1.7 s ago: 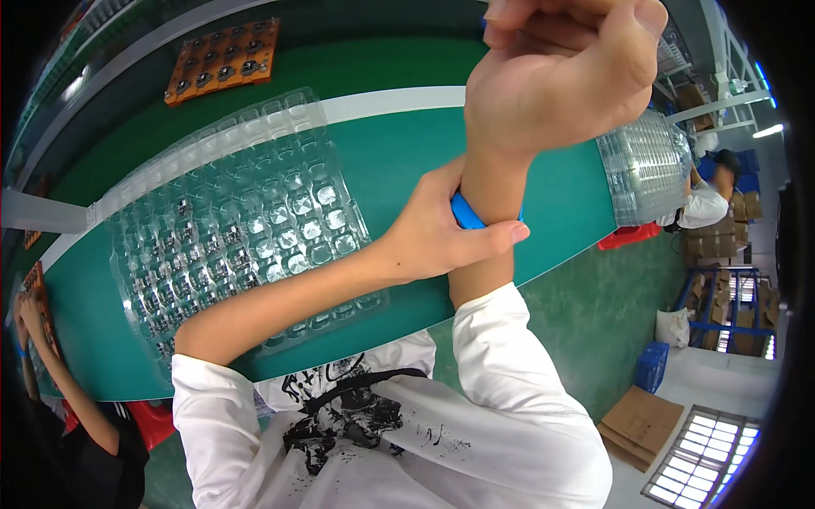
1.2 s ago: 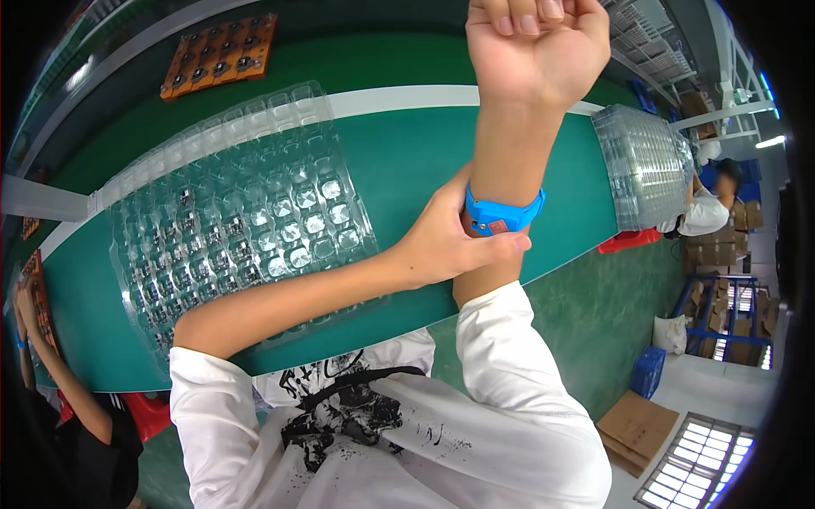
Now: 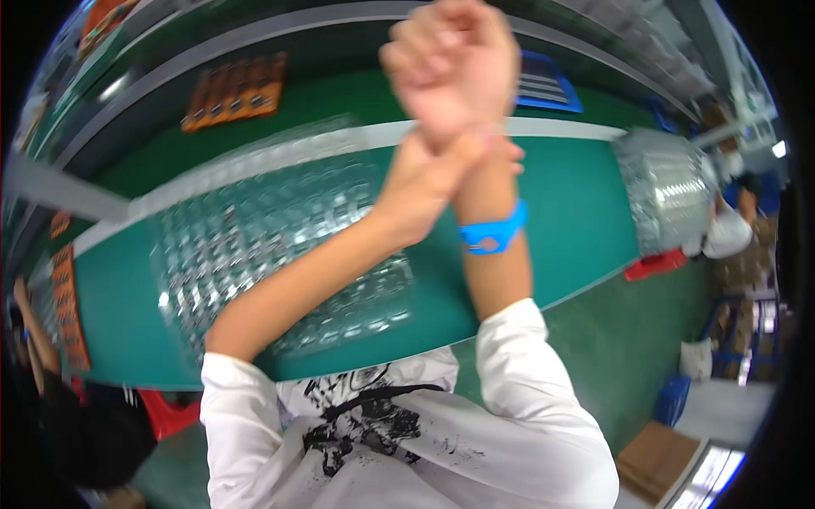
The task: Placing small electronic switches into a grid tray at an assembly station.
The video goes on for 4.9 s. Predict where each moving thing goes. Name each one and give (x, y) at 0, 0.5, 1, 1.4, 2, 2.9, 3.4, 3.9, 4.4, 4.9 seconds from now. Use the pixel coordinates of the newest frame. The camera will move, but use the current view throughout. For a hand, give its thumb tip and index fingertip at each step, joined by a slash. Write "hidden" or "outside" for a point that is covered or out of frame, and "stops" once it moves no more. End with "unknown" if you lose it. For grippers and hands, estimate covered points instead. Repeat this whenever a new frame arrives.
blue plastic tray: (544, 84) (544, 84) (523, 81) (517, 76) (512, 73) (481, 175) (454, 196) (458, 208) (447, 204) (447, 204)
left hand: (496, 140)/(503, 139) (185, 180)/(187, 168) (132, 223)/(136, 217) (132, 222)/(137, 217) (134, 221)/(140, 215) (158, 216)/(152, 199) (162, 220)/(156, 200) (160, 220)/(156, 200) (152, 229)/(150, 209) (158, 230)/(158, 218)
right hand: (460, 3)/(445, 18) (554, 14)/(536, 4) (541, 100)/(535, 106) (541, 91)/(534, 98) (533, 87)/(530, 83) (520, 220)/(519, 202) (498, 238)/(494, 232) (494, 250)/(493, 257) (490, 259)/(491, 271) (454, 288)/(452, 283)

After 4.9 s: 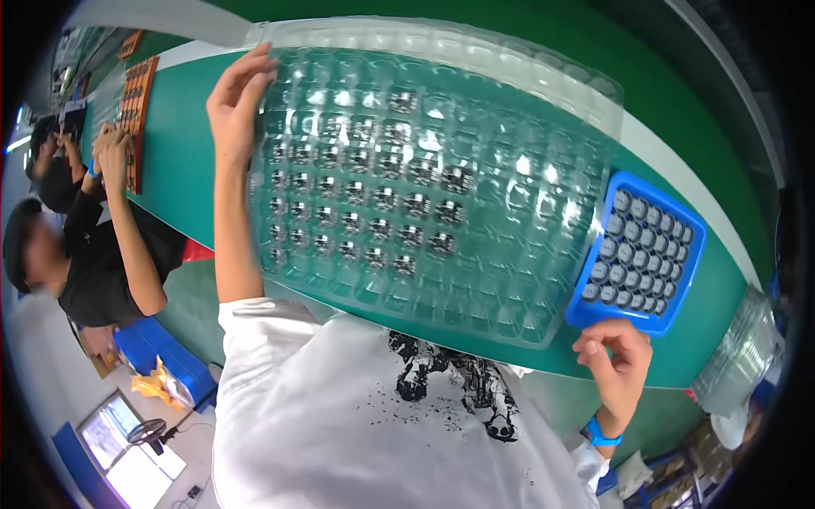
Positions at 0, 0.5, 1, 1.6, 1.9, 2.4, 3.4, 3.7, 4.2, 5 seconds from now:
small black electronic switch: (456, 179) (460, 173) hidden hidden hidden hidden hidden hidden (650, 203) (638, 204)
small black electronic switch: (402, 101) (402, 101) (402, 86) (463, 76) (640, 197) (623, 195) (618, 193) stops
left hand: (264, 77)/(269, 60) (257, 37)/(270, 34) (266, 16)/(283, 18) (272, 15)/(288, 18) (254, 20)/(268, 12) (247, 17)/(260, 9) stops
right hand: (585, 344)/(587, 337) (476, 192)/(471, 179) (421, 97)/(426, 93) (500, 102)/(499, 89) (655, 223)/(656, 213) (638, 213)/(639, 202) (628, 209)/(629, 199) (628, 208)/(628, 192) (663, 218)/(663, 207) (652, 216)/(651, 207)

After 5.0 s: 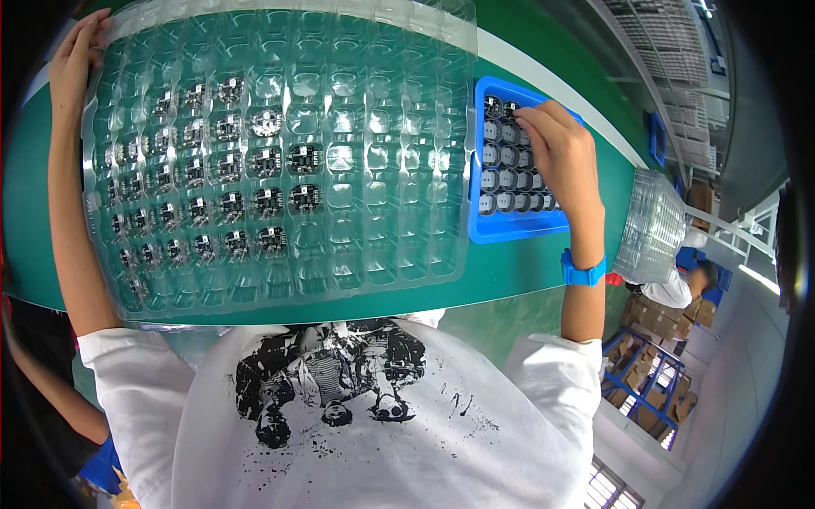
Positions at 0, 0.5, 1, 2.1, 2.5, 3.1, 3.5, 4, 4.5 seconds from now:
small black electronic switch: (194, 94) (194, 94) (194, 94) (196, 94) (350, 76) (538, 109) (526, 112) stops
left hand: (90, 25)/(103, 13) (86, 28)/(99, 17) (97, 15)/(111, 13) (114, 3)/outside (95, 24)/(109, 13) stops
right hand: (527, 121)/(524, 113) (520, 120)/(516, 112) (379, 119)/(385, 108) (215, 102)/(230, 93) (216, 102)/(205, 100) (554, 125)/(553, 116) (540, 125)/(540, 117) stops

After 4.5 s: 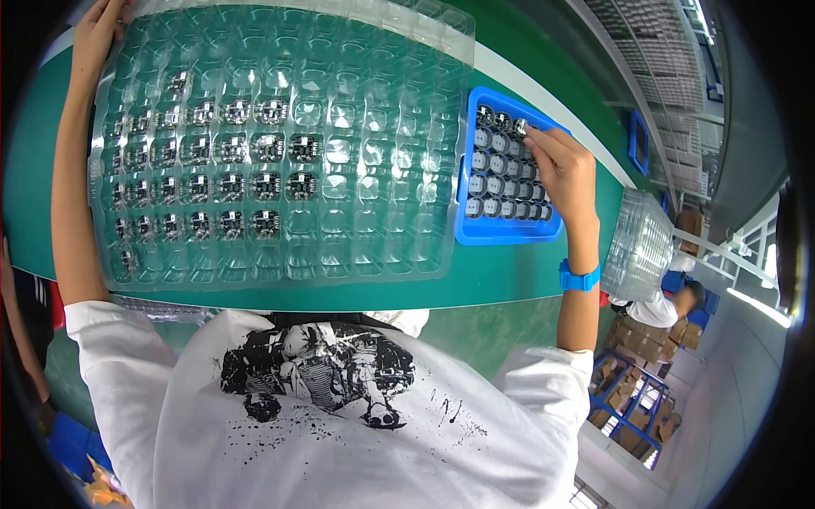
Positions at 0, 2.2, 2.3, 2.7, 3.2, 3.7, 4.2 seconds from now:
right hand: (534, 143)/(531, 130) (528, 135)/(528, 123) (533, 141)/(536, 128) (347, 76)/(352, 63) (183, 62)/(198, 49) (147, 122)/(157, 114) (185, 128)/(175, 124)

